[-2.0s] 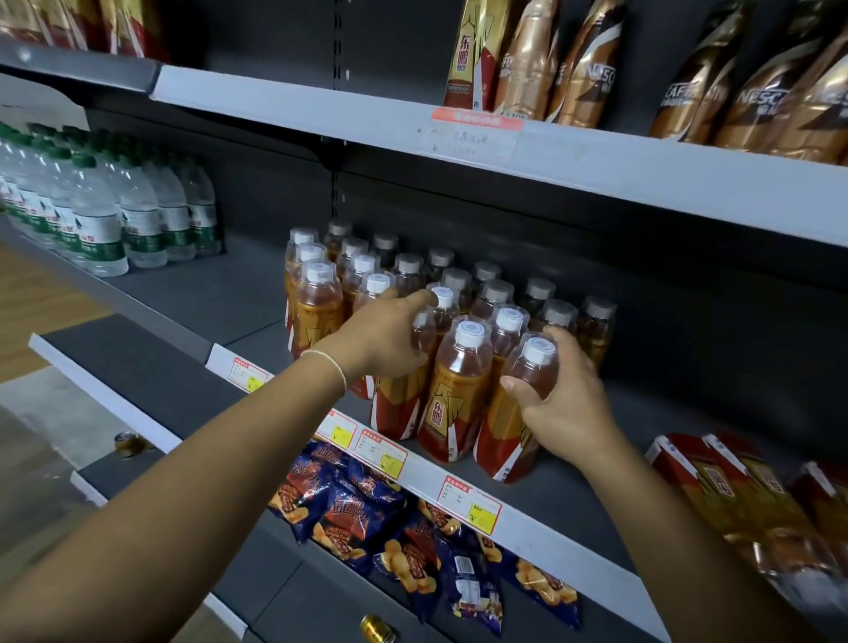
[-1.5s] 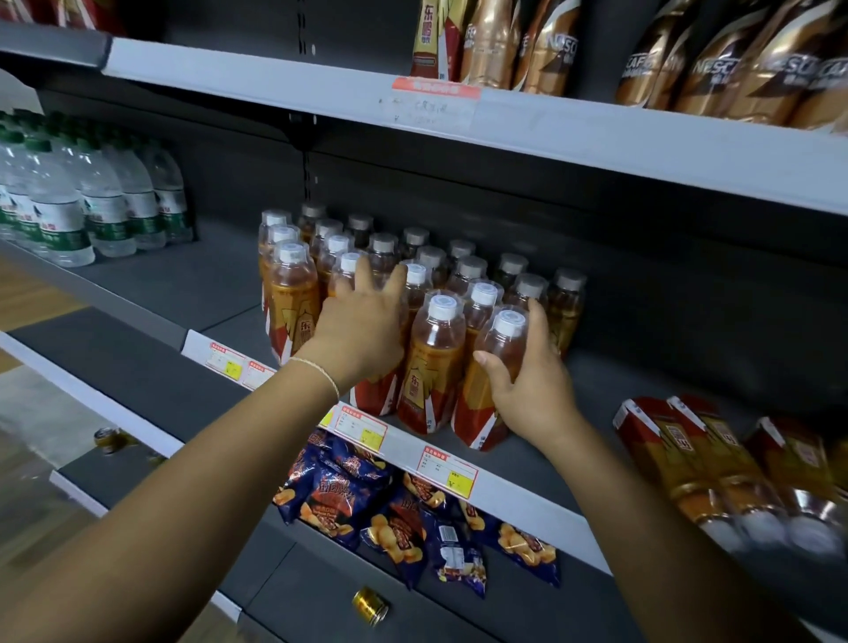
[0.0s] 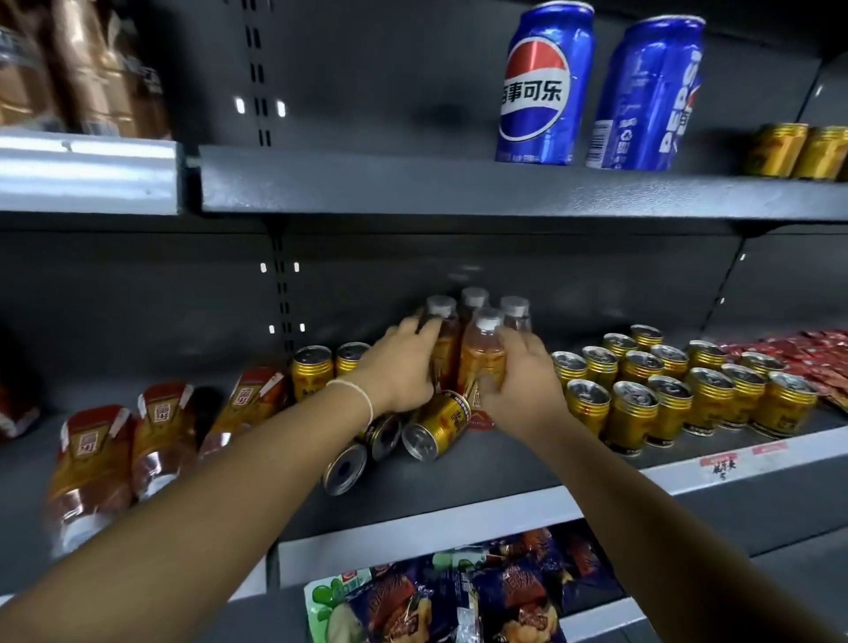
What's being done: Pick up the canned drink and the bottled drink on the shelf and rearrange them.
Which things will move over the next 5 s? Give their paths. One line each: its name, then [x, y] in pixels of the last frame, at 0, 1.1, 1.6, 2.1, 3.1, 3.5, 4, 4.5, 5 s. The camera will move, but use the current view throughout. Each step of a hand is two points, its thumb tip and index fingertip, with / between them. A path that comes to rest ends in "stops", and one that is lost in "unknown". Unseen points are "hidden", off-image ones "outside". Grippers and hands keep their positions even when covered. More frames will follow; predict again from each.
amber drink bottle with white cap: [443, 345] [436, 366] [423, 359] [291, 325] outside outside outside outside outside
amber drink bottle with white cap: [482, 365] [491, 377] [491, 361] [370, 334] outside outside outside outside outside
left hand: [422, 377]/[439, 312] [432, 361]/[443, 323] [413, 358]/[420, 309] [283, 326]/[282, 273] outside outside outside outside [291, 358]/[301, 317]
right hand: [484, 373]/[499, 326] [482, 361]/[501, 319] [486, 355]/[504, 297] [372, 350]/[377, 279] outside outside outside [14, 393]/outside [361, 346]/[362, 319]

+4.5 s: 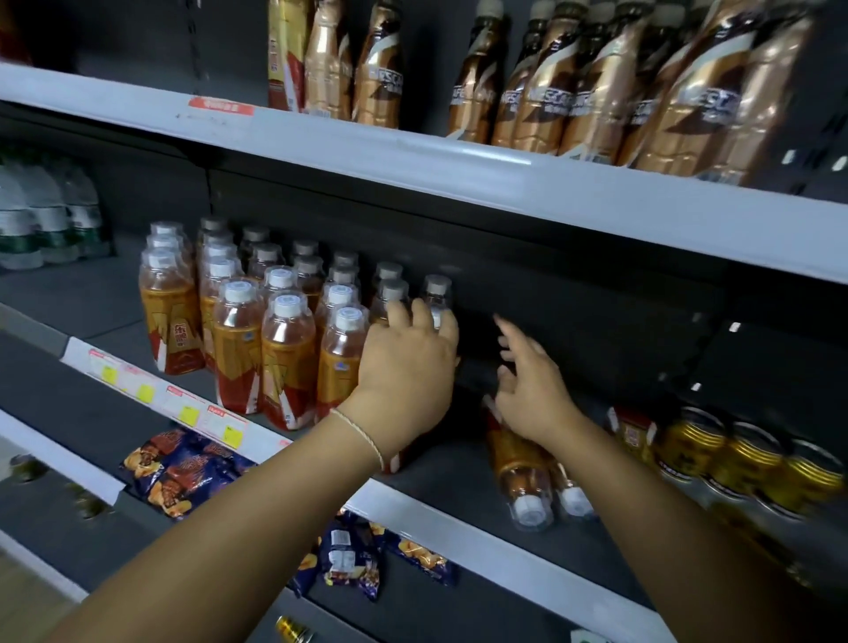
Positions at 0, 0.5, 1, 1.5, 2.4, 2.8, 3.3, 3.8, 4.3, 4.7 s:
amber drink bottle with white cap: outside outside outside outside outside outside [809, 406] [548, 351] [467, 389] [459, 401]
amber drink bottle with white cap: outside outside outside outside outside outside outside [652, 363] [522, 344] [495, 337]
left hand: [455, 353]/[445, 297] [778, 444]/[790, 399] outside outside outside outside [814, 420]/[837, 338] [553, 356]/[571, 286] [488, 369]/[499, 299] [477, 370]/[476, 306]
right hand: [501, 369]/[495, 312] [836, 454]/[833, 419] outside outside outside outside outside [622, 385]/[661, 331] [500, 351]/[526, 312] [472, 340]/[493, 301]

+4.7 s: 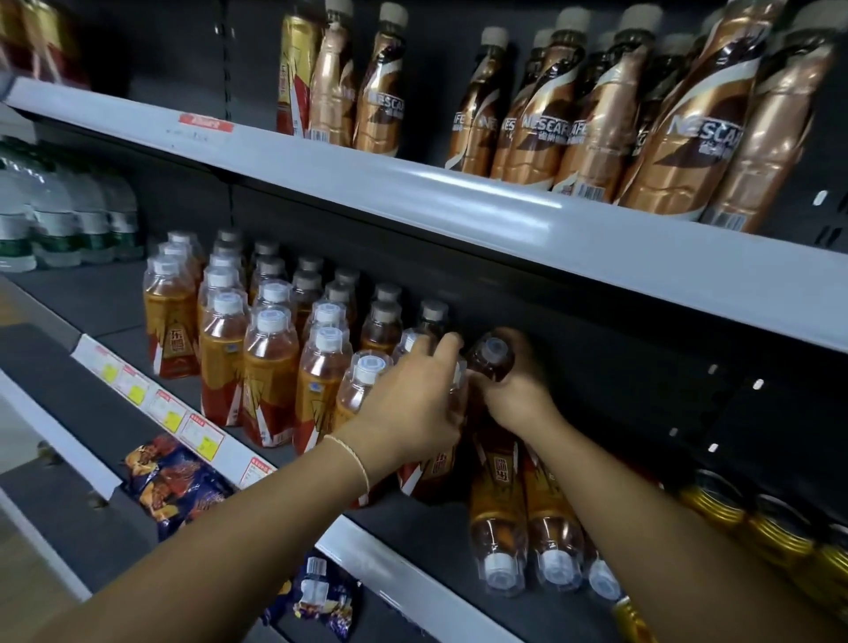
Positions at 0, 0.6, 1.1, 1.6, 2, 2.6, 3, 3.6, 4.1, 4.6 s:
amber drink bottle with white cap: [435, 437] [442, 433] [432, 418] [434, 429] stops
amber drink bottle with white cap: [486, 371] [460, 360] stops
amber drink bottle with white cap: [497, 510] [497, 510] [497, 510] [497, 510] [500, 501] [510, 491] [535, 444] [499, 413] stops
left hand: [455, 406]/[459, 338] [447, 429]/[459, 371] [436, 425]/[453, 345] [498, 538]/[494, 477] [526, 556]/[494, 475] [533, 521]/[507, 451] [568, 428]/[512, 416] [482, 462]/[493, 434] [494, 501]/[497, 470] [564, 534]/[553, 499]
right hand: [461, 372]/[488, 333] [450, 361]/[467, 322] [479, 402]/[495, 375] [537, 468]/[536, 444] [534, 503]/[520, 485] [534, 517]/[528, 479] [510, 473]/[528, 438] [485, 428]/[502, 404] [482, 407]/[499, 397] [577, 438]/[570, 423]

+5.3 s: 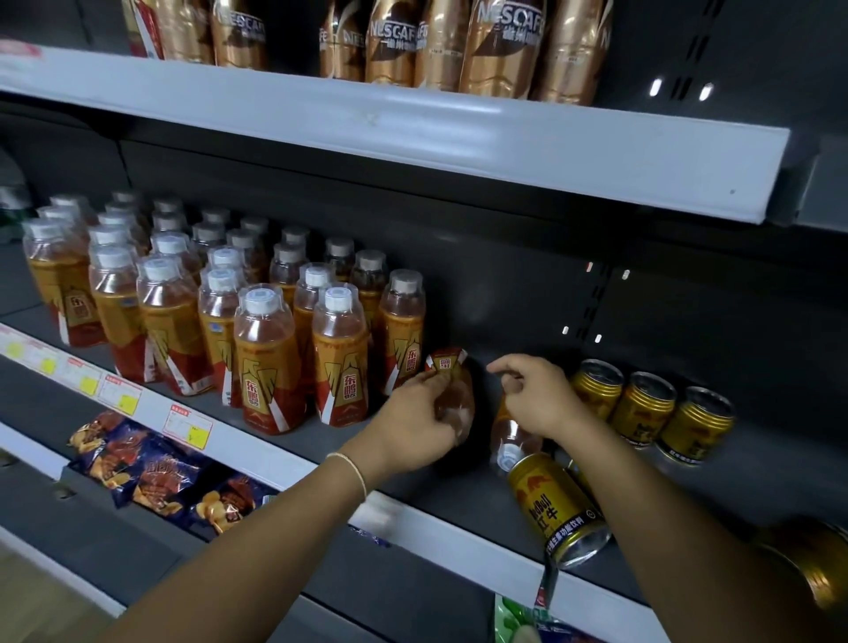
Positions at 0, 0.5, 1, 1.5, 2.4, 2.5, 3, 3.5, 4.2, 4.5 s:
amber drink bottle with white cap: [450, 391] [452, 353] [455, 337] [443, 326] [449, 322] stops
amber drink bottle with white cap: [517, 427] [517, 427] [517, 427] [517, 427] [527, 407] [522, 409] [475, 381] [442, 364] [420, 347] [417, 356]
left hand: [458, 408]/[455, 376] [445, 299]/[445, 331] [424, 364]/[421, 347] [428, 402]/[431, 377] [522, 421]/[501, 410] [517, 410]/[491, 389] [489, 354]/[454, 333] [476, 318]/[438, 308] [417, 365]/[426, 328] [415, 396]/[436, 353]
right hand: [506, 381]/[487, 368] [433, 378]/[461, 343] [447, 346]/[461, 339] [438, 329]/[453, 324] [555, 382]/[543, 374] [551, 389]/[537, 376] [462, 425]/[474, 378] [413, 408]/[451, 376] [415, 388]/[430, 371] [433, 395]/[442, 377]

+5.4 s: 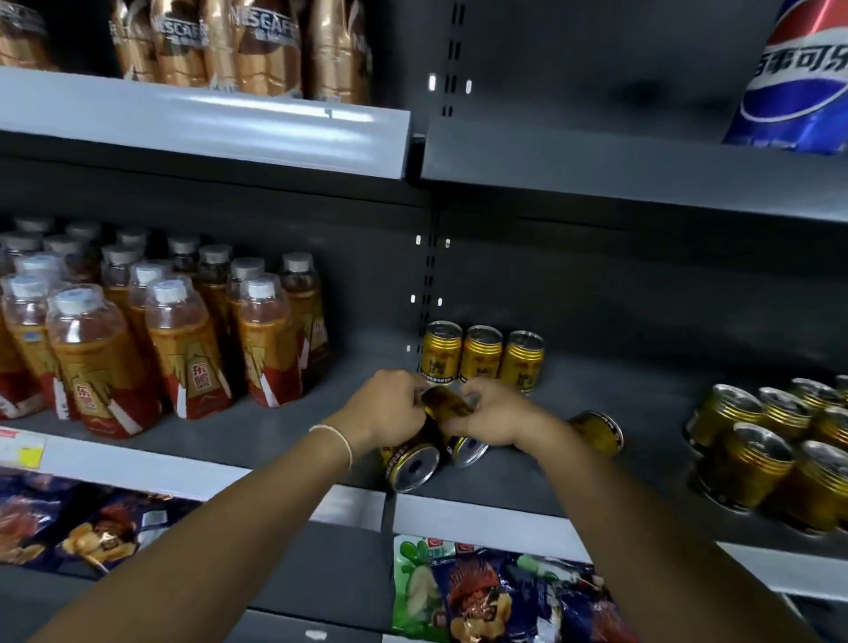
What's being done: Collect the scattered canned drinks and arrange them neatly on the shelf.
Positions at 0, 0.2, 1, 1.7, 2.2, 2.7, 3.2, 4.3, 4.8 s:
gold drink can: [407, 457] [407, 457] [407, 457] [402, 450] [402, 450] [423, 420] [433, 428] [424, 422] [424, 422]
gold drink can: [452, 422] [452, 422] [445, 392] [461, 385] stops
gold drink can: [594, 435] [594, 435] [594, 435] [594, 435] [594, 435] [594, 435] [594, 435] [560, 443] [548, 402]
left hand: [411, 405]/[422, 411] [408, 403]/[421, 409] [439, 378]/[438, 352] [400, 395]/[396, 392] [373, 399]/[377, 415] [438, 406]/[422, 400] [452, 413]/[446, 405] [551, 446]/[556, 439] [523, 391]/[547, 369]
right hand: [438, 427]/[449, 418] [432, 427]/[444, 423] [424, 414]/[445, 366] [453, 398]/[492, 363] [358, 434]/[396, 417] [400, 432]/[421, 377] [452, 449]/[466, 392] [571, 464]/[552, 407] [531, 428]/[543, 391]

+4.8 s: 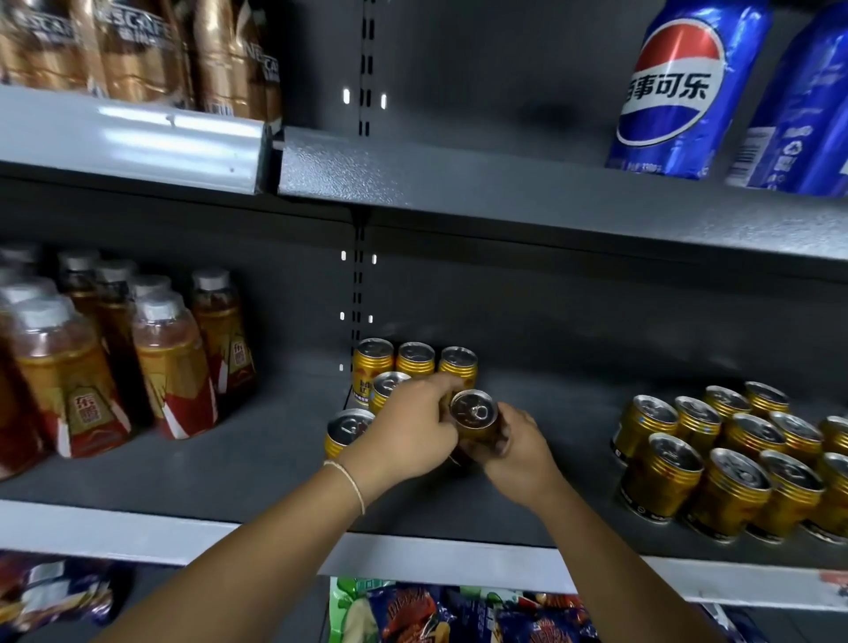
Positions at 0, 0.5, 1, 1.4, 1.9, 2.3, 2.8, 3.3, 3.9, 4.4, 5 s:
gold drink can: [347, 440] [355, 459] [357, 455] [365, 446] [370, 398] [371, 396] [370, 394] [369, 383] stops
gold drink can: [388, 395] [388, 395] [389, 403] [414, 404] [412, 407] [412, 408] [400, 416] [366, 428] [359, 427] [359, 428] [356, 421]
left hand: [441, 412]/[467, 387] [361, 396]/[378, 368] [351, 477]/[352, 411] [367, 476]/[353, 420] [380, 418]/[358, 380] [372, 425]/[360, 379] [363, 417]/[355, 373] [343, 405]/[351, 414] [340, 398]/[354, 415] [342, 399]/[355, 409] [397, 427]/[405, 428]
right hand: [458, 448]/[470, 409] [474, 430]/[505, 405] [377, 428]/[404, 373] [403, 420]/[441, 372] [401, 423]/[443, 380] [404, 424]/[447, 381] [386, 436]/[430, 385] [363, 467]/[387, 392] [353, 466]/[381, 401] [359, 466]/[383, 401] [471, 422]/[482, 393]

